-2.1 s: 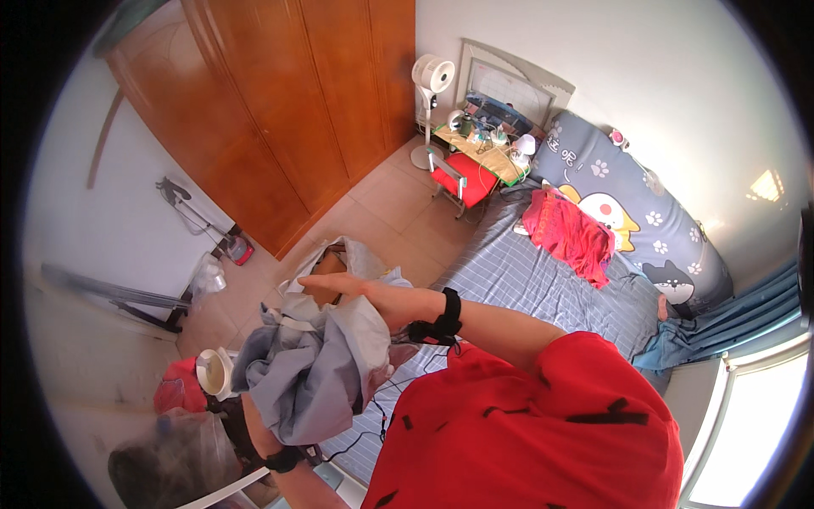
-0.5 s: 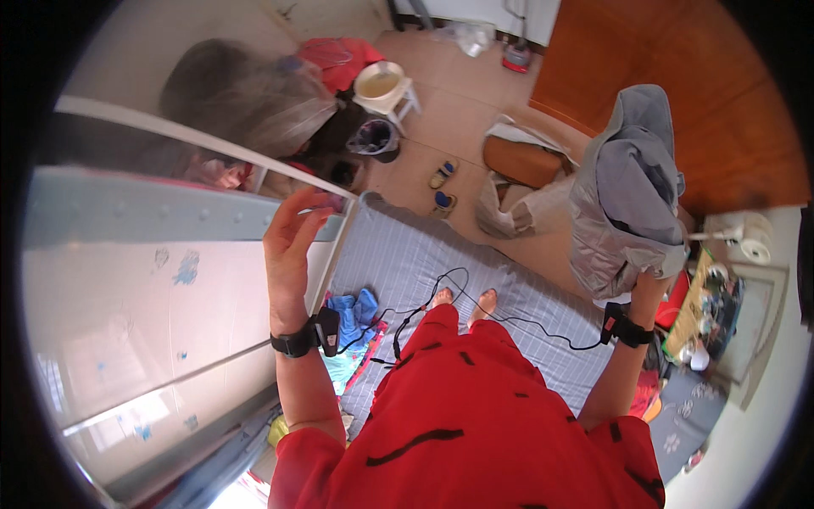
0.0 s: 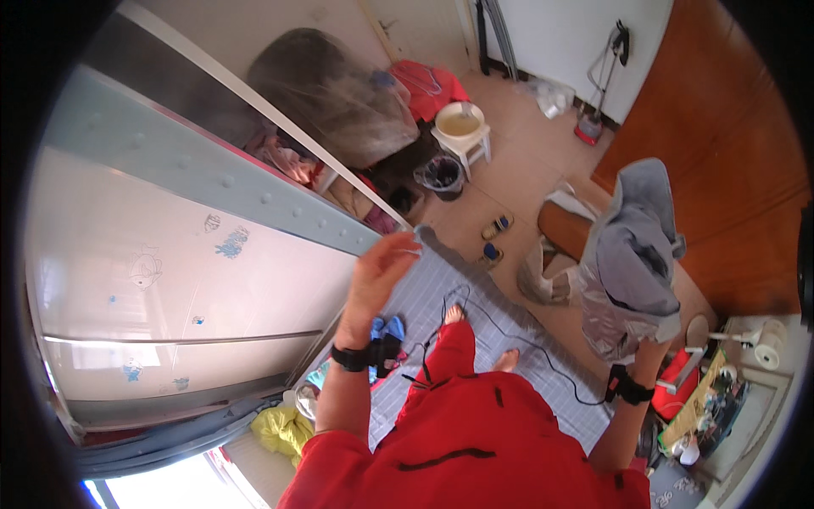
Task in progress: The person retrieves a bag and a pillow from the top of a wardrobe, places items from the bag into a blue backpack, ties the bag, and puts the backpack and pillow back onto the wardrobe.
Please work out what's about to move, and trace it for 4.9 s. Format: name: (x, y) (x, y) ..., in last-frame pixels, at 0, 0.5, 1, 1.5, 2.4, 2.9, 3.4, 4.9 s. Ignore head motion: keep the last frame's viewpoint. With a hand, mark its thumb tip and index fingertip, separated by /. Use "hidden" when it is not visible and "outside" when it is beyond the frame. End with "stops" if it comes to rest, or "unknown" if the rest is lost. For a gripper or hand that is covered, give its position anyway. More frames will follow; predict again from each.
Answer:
silver and lavender fabric cover: (632, 265) (539, 189) (399, 163) (364, 180) (178, 411) (165, 489) (156, 474) (138, 500)
left hand: (409, 260)/(413, 238) (439, 262)/(421, 192) (356, 213)/(359, 169) (318, 249)/(319, 204) (249, 508)/(215, 495) outside outside (167, 501)/outside
right hand: (644, 330)/(658, 308) (553, 253)/(554, 229) (418, 217)/(413, 192) (408, 241)/(392, 228) (234, 438)/(208, 415) (183, 502)/(168, 485) (177, 490)/(163, 472) (153, 497)/(135, 483)

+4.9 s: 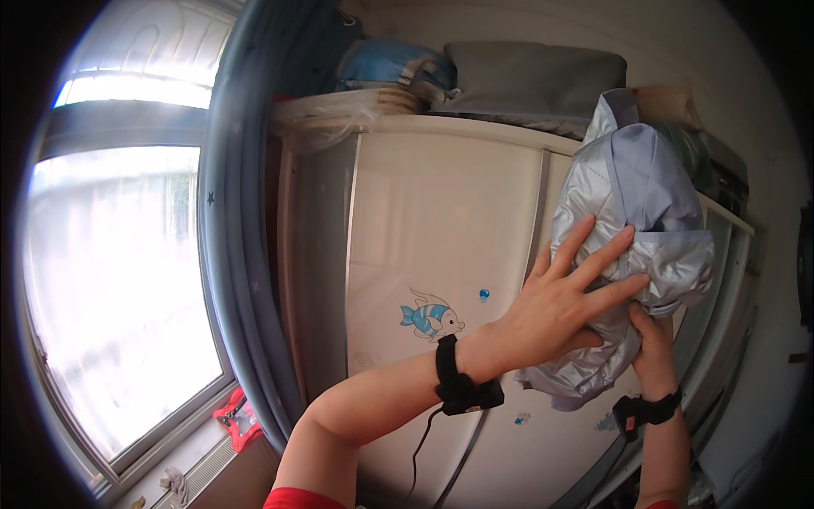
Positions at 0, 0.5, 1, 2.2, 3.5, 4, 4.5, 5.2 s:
silver and lavender fabric cover: (619, 242) (609, 221) (678, 227) (625, 209) (570, 116) (553, 104) (556, 113) (565, 120)
large gray zippered storage bag: (528, 83) (528, 83) (528, 83) (528, 83) (527, 62) (534, 68) (544, 80) (544, 80)
left hand: (586, 342)/(642, 280) (544, 294)/(581, 242) (546, 194)/(562, 159) (544, 139)/(549, 119) (538, 85)/(535, 78) (531, 69)/(531, 67) (554, 123)/(556, 101) (529, 122)/(538, 107)
right hand: (635, 306)/(639, 271) (616, 269)/(631, 243) (693, 268)/(705, 246) (667, 233)/(672, 223) (610, 124)/(602, 113) (564, 103)/(561, 99) (566, 122)/(561, 111) (599, 142)/(597, 126)

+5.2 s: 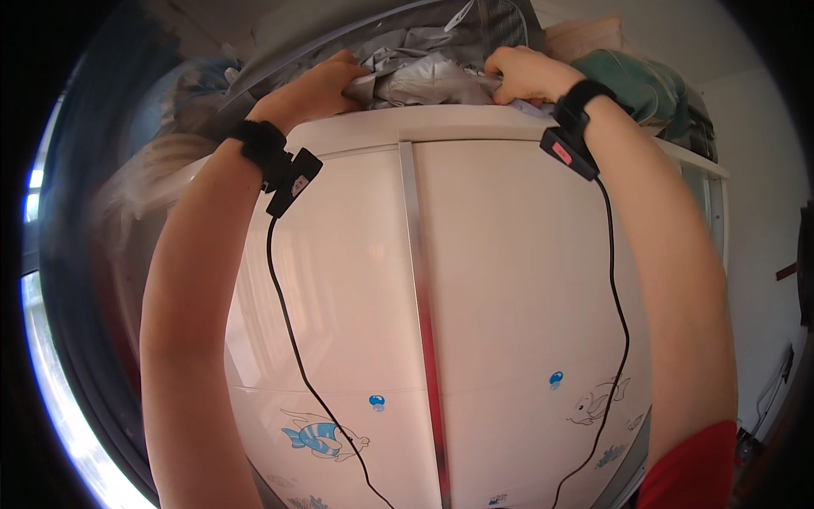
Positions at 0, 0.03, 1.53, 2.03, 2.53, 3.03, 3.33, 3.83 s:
silver and lavender fabric cover: (426, 79) (426, 78) (375, 74) (429, 68) (487, 96) (491, 83) (461, 82) (453, 97)
large gray zippered storage bag: (382, 32) (382, 32) (382, 32) (393, 11) (388, 38) (400, 27) (403, 34) (387, 44)
left hand: (355, 106)/(369, 73) (354, 105)/(370, 74) (341, 115)/(351, 103) (374, 39)/(377, 6) (391, 84)/(398, 85) (401, 75)/(407, 76) (403, 73)/(409, 74) (406, 83)/(416, 65)
right hand: (502, 99)/(492, 75) (503, 98)/(490, 72) (378, 106)/(399, 103) (381, 94)/(404, 95) (392, 102)/(398, 96) (414, 91)/(428, 92) (472, 99)/(496, 108) (471, 99)/(488, 97)

